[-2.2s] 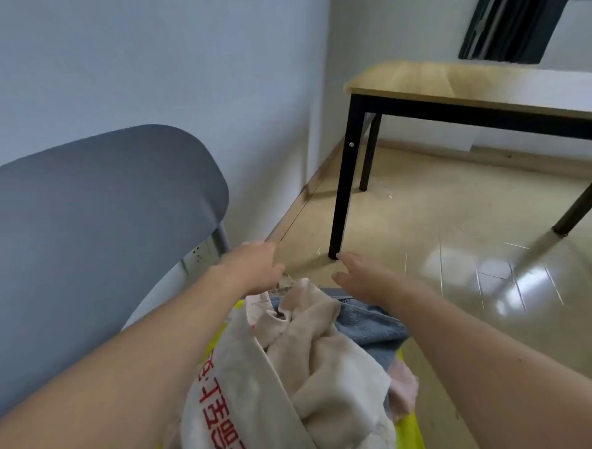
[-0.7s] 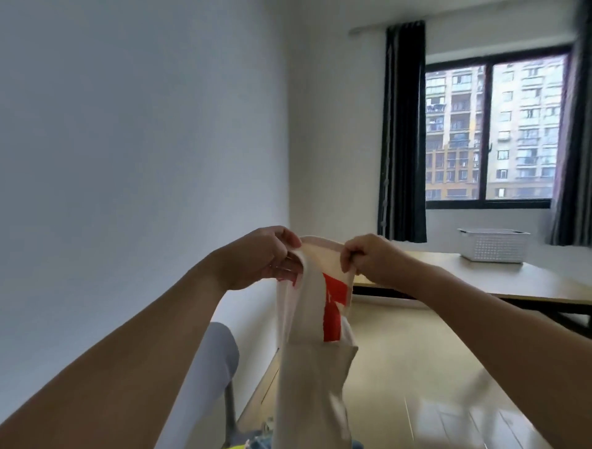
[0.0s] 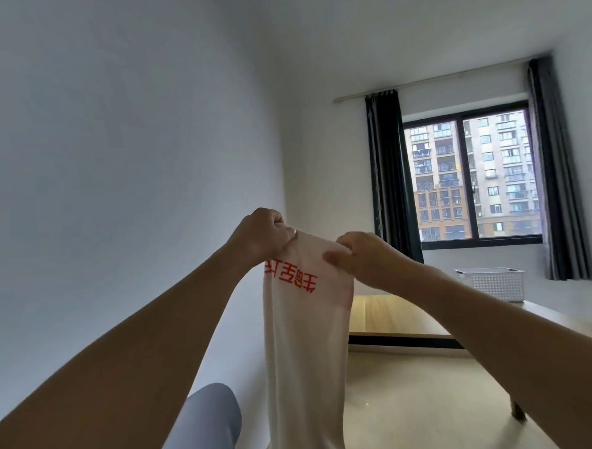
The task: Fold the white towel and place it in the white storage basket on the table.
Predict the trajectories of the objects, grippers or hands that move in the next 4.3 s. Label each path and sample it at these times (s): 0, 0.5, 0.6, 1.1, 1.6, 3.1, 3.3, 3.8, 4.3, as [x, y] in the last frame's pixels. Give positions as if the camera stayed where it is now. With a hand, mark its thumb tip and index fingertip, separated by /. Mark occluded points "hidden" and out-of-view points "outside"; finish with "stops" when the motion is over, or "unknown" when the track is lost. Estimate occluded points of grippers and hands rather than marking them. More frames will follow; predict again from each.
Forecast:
white towel with red lettering: [308, 343] [310, 313] [313, 298] [305, 320] [312, 329] outside outside outside outside
left hand: [290, 226]/[278, 236] [261, 185]/[242, 197] [256, 167]/[244, 180] [262, 205]/[265, 204] [263, 210]/[269, 207] outside outside outside outside
right hand: [322, 253]/[338, 269] [338, 192]/[341, 202] [346, 174]/[345, 181] [350, 208]/[349, 208] [344, 208]/[343, 201] outside outside outside outside

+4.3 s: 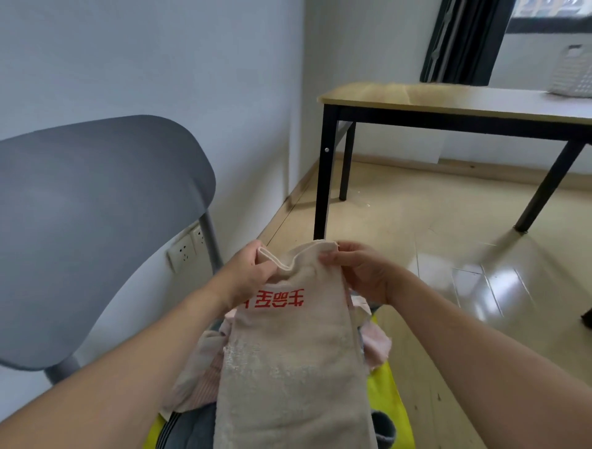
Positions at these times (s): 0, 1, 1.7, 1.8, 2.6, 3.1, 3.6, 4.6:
white towel with red lettering: [294, 356] [302, 383] hidden hidden hidden hidden [352, 364] outside
left hand: [277, 263]/[274, 261] [294, 304]/[285, 302] unknown
right hand: [315, 261]/[310, 258] [353, 303]/[358, 301] unknown

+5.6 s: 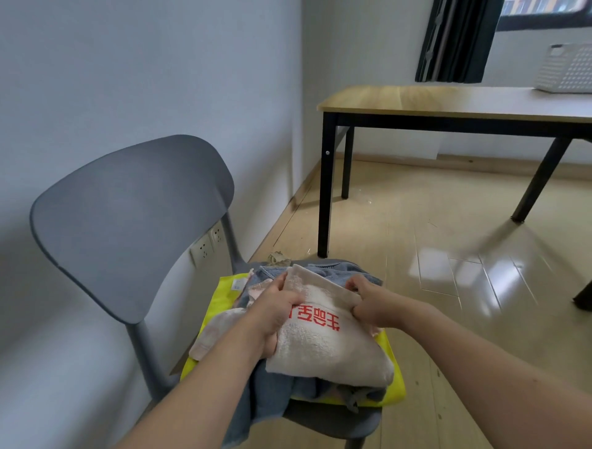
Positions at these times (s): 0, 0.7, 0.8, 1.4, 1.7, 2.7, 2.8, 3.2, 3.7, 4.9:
white towel with red lettering: [326, 335] [328, 337] [329, 304] [321, 348] [322, 341] [325, 294] [334, 277] [354, 241] [402, 16] outside
left hand: [304, 301]/[296, 274] [305, 313]/[310, 299] [306, 276]/[303, 272] [295, 383]/[298, 375] [297, 322]/[293, 317] [287, 265]/[280, 275] [290, 248]/[281, 253] [313, 200]/[315, 218] outside/[350, 9] outside
right hand: [355, 307]/[344, 297] [349, 291]/[349, 285] [353, 263]/[357, 256] [361, 380]/[357, 359] [351, 330]/[359, 322] [350, 275]/[350, 273] [361, 255]/[357, 254] [375, 203]/[370, 236] outside/[421, 29] outside

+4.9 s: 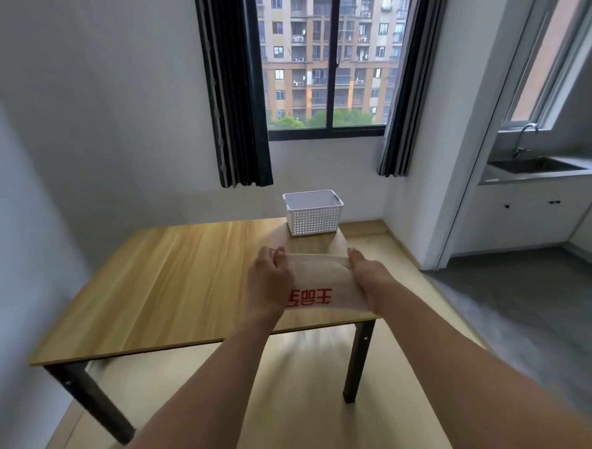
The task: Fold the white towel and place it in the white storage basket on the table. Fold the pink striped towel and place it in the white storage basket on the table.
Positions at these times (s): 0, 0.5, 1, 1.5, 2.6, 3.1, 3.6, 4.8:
white towel with red lettering: [322, 282] [376, 223] [379, 199] [359, 177] [329, 223] [329, 219] [340, 187] hidden
left hand: [278, 246]/[282, 260] [357, 199]/[356, 213] [373, 187]/[370, 201] [354, 170]/[351, 178] [321, 215]/[318, 220] [315, 212]/[312, 217] [312, 177]/[306, 177] [274, 199]/[258, 193]
right hand: [346, 244]/[343, 271] [394, 190]/[389, 213] [382, 169]/[380, 188] [350, 157]/[352, 173] [318, 209]/[315, 212] [320, 202]/[313, 205] [322, 169]/[315, 170] [297, 192]/[284, 184]

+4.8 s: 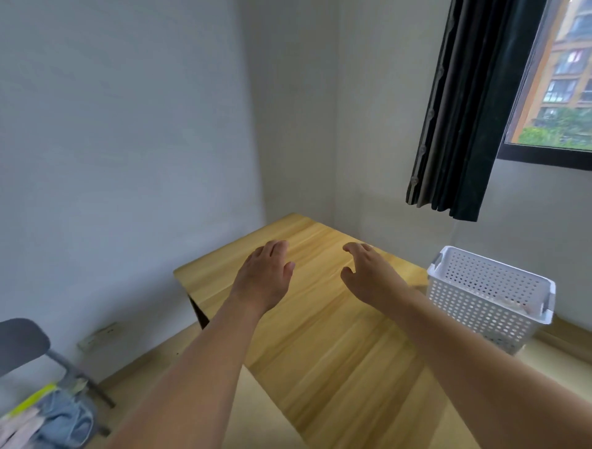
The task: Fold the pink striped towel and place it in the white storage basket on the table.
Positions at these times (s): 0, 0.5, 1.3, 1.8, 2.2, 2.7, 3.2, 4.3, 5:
pink striped towel: [18, 431] [18, 431] [18, 431] [18, 431] [18, 431] outside outside outside outside
left hand: [292, 260]/[285, 241] [125, 276]/[128, 258] outside outside outside outside outside outside outside
right hand: [346, 266]/[344, 244] [180, 279]/[189, 257] outside/[2, 275] outside outside [21, 409]/[24, 417] outside outside outside

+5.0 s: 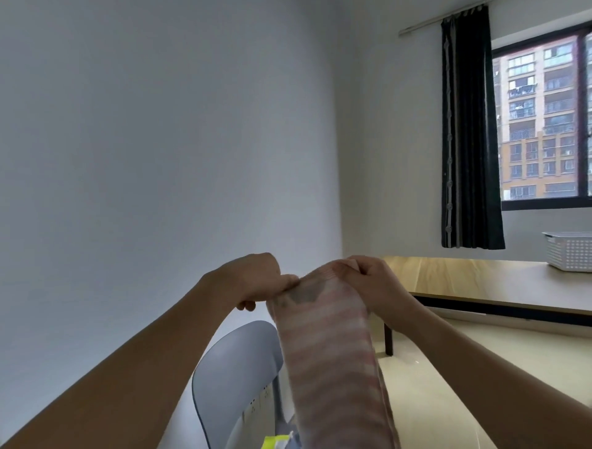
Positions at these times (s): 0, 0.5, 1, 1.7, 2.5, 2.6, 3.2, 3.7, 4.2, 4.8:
pink striped towel: [331, 361] [346, 377] [333, 375] [330, 379] outside outside outside outside outside outside
left hand: [296, 274]/[267, 292] [303, 290]/[291, 297] [285, 280]/[279, 288] [282, 282]/[286, 286] outside outside outside outside outside outside
right hand: [335, 261]/[343, 279] [362, 278]/[358, 281] [360, 280]/[350, 283] [346, 281]/[348, 290] outside outside outside outside outside outside

